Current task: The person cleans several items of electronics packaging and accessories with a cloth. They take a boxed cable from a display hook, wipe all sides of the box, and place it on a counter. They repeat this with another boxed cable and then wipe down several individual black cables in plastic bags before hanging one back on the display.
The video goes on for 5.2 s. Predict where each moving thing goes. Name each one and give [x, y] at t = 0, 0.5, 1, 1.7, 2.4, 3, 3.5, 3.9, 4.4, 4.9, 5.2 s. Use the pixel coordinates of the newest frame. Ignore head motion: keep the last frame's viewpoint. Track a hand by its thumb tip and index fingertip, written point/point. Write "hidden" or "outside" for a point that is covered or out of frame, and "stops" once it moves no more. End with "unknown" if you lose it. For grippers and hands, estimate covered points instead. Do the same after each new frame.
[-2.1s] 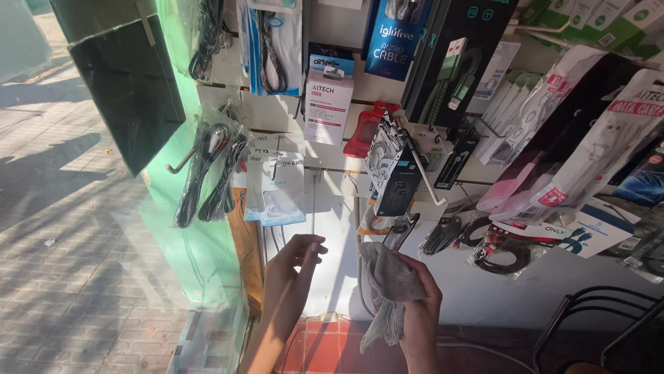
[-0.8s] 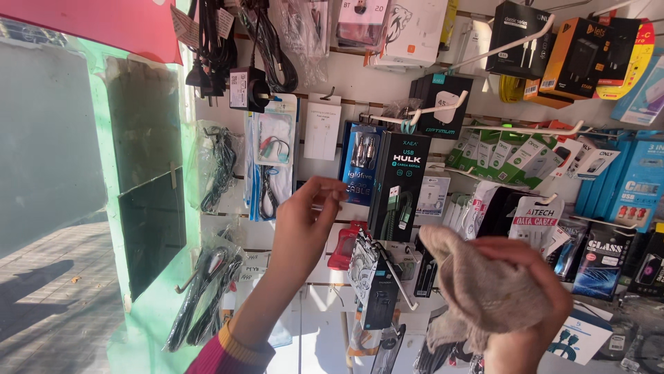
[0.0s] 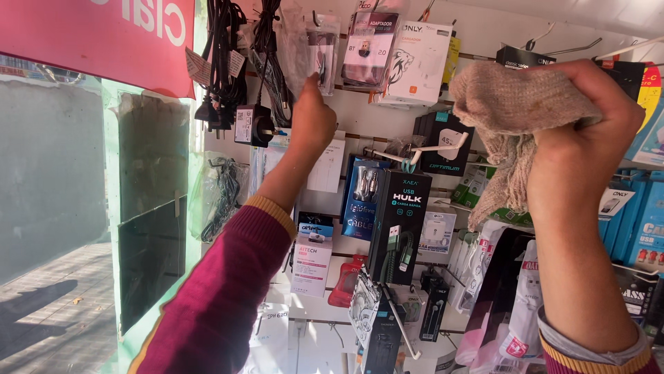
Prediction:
grey-beige cleaning cloth: [508, 119] [486, 104] [491, 132] [481, 234] [446, 268] [461, 267] [468, 268] [474, 304] outside outside outside
black HULK USB cable box: [400, 226] [400, 226] [400, 226] [400, 226] [400, 227] [408, 222] [414, 219] [389, 247] outside outside outside
left hand: [313, 115]/[317, 74] [314, 111]/[320, 73] [331, 156]/[344, 139] [374, 207]/[375, 198] [386, 222]/[379, 203] [393, 215]/[382, 191] [397, 211]/[384, 187] [372, 244]/[360, 215] outside/[262, 353] outside outside
right hand: [540, 111]/[529, 83] [514, 100]/[493, 70] [513, 122]/[494, 101] [522, 203]/[494, 209] [443, 230]/[431, 209] [454, 222]/[438, 211] [460, 219]/[440, 225] [480, 267]/[457, 247] outside/[281, 350] outside outside

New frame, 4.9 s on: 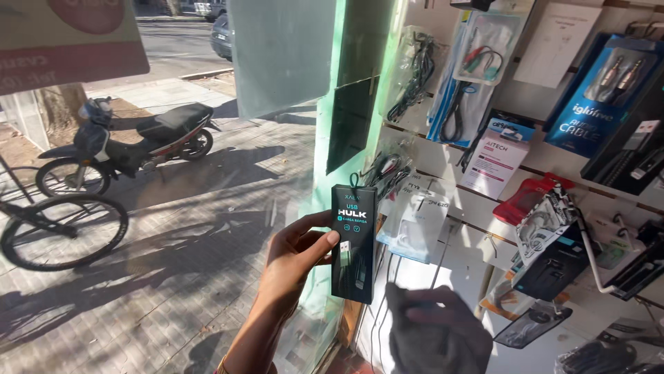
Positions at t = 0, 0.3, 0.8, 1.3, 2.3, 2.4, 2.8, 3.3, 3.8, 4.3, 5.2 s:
grey-beige cleaning cloth: [420, 332] [388, 285] outside outside outside outside outside outside outside outside outside
black HULK USB cable box: [353, 244] [344, 267] [350, 344] outside hidden hidden hidden hidden hidden hidden outside
left hand: [336, 232]/[337, 215] [332, 264]/[330, 239] [341, 347]/[338, 321] outside unknown
right hand: [440, 324]/[410, 315] [377, 272]/[374, 256] outside outside unknown

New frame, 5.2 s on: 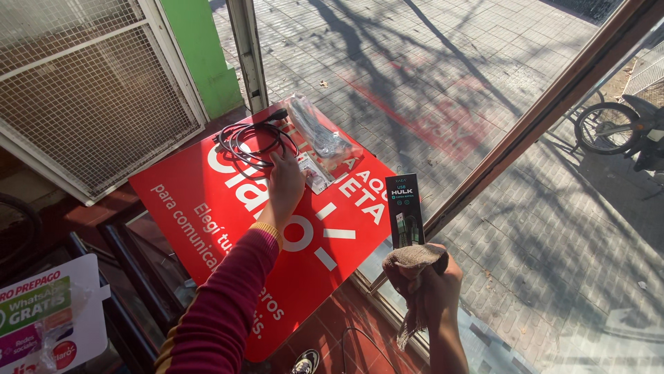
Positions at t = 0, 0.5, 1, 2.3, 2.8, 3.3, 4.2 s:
grey-beige cleaning cloth: [413, 273] [401, 260] [414, 214] [432, 238] [484, 342] outside hidden
black HULK USB cable box: [405, 213] [386, 202] [374, 180] [369, 176] [381, 154] hidden hidden
left hand: [311, 173]/[291, 154] [299, 168]/[283, 156] [334, 206]/[339, 197] [356, 193]/[365, 182] [445, 184]/[428, 185] outside unknown
right hand: [415, 262]/[420, 254] [403, 249]/[403, 243] [406, 193]/[409, 207] [419, 224]/[422, 201] [493, 329]/[477, 319] outside unknown

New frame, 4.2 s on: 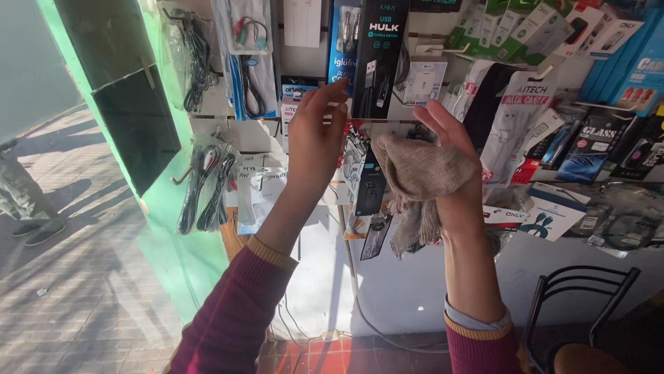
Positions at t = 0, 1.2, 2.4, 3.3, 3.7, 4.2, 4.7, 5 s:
grey-beige cleaning cloth: [420, 182] [422, 100] [337, 181] [276, 304] [299, 288] [289, 262] [288, 235] [269, 261]
black HULK USB cable box: [380, 57] [386, 37] [279, 178] [241, 224] [237, 235] [219, 256] [206, 270] [198, 274]
left hand: [340, 108]/[345, 84] [365, 46]/[364, 28] [271, 192]/[268, 178] [222, 239]/[225, 221] [222, 249]/[226, 235] [207, 271]/[218, 253] [190, 285]/[204, 270] [186, 289]/[196, 271]
right hand: [431, 159]/[434, 105] [403, 89]/[413, 35] [319, 167]/[317, 139] [258, 284]/[246, 265] [276, 286]/[269, 262] [269, 262]/[263, 249] [290, 243]/[264, 234] [256, 258]/[242, 251]

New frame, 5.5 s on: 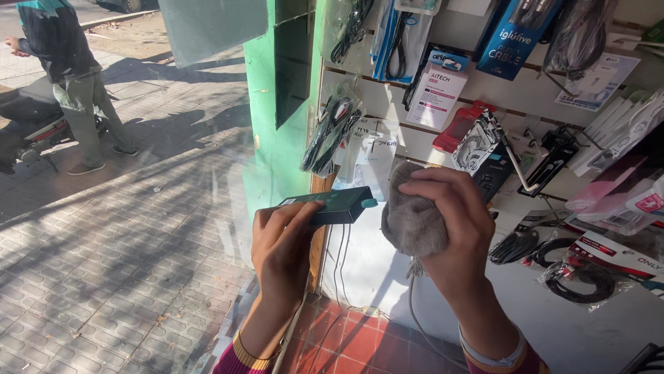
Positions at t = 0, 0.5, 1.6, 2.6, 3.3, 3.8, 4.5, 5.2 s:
grey-beige cleaning cloth: [413, 218] [362, 229] [322, 250] [312, 238] outside outside outside outside
black HULK USB cable box: [327, 207] [320, 215] [298, 225] [286, 255] outside outside outside outside
left hand: [315, 217]/[320, 204] [312, 223]/[301, 205] [285, 218]/[305, 212] [268, 240]/[289, 232] outside outside outside outside
right hand: [406, 196]/[393, 191] [362, 206]/[362, 192] [332, 249]/[312, 220] [314, 228]/[306, 227] outside outside outside outside

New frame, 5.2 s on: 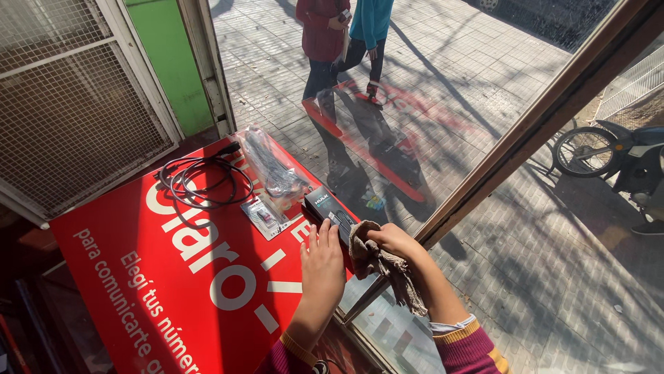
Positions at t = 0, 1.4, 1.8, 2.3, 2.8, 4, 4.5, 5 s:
grey-beige cleaning cloth: [380, 258] outside outside hidden hidden hidden hidden hidden
left hand: [328, 256]/[335, 226] outside outside unknown
right hand: [376, 242]/[377, 240] outside outside unknown

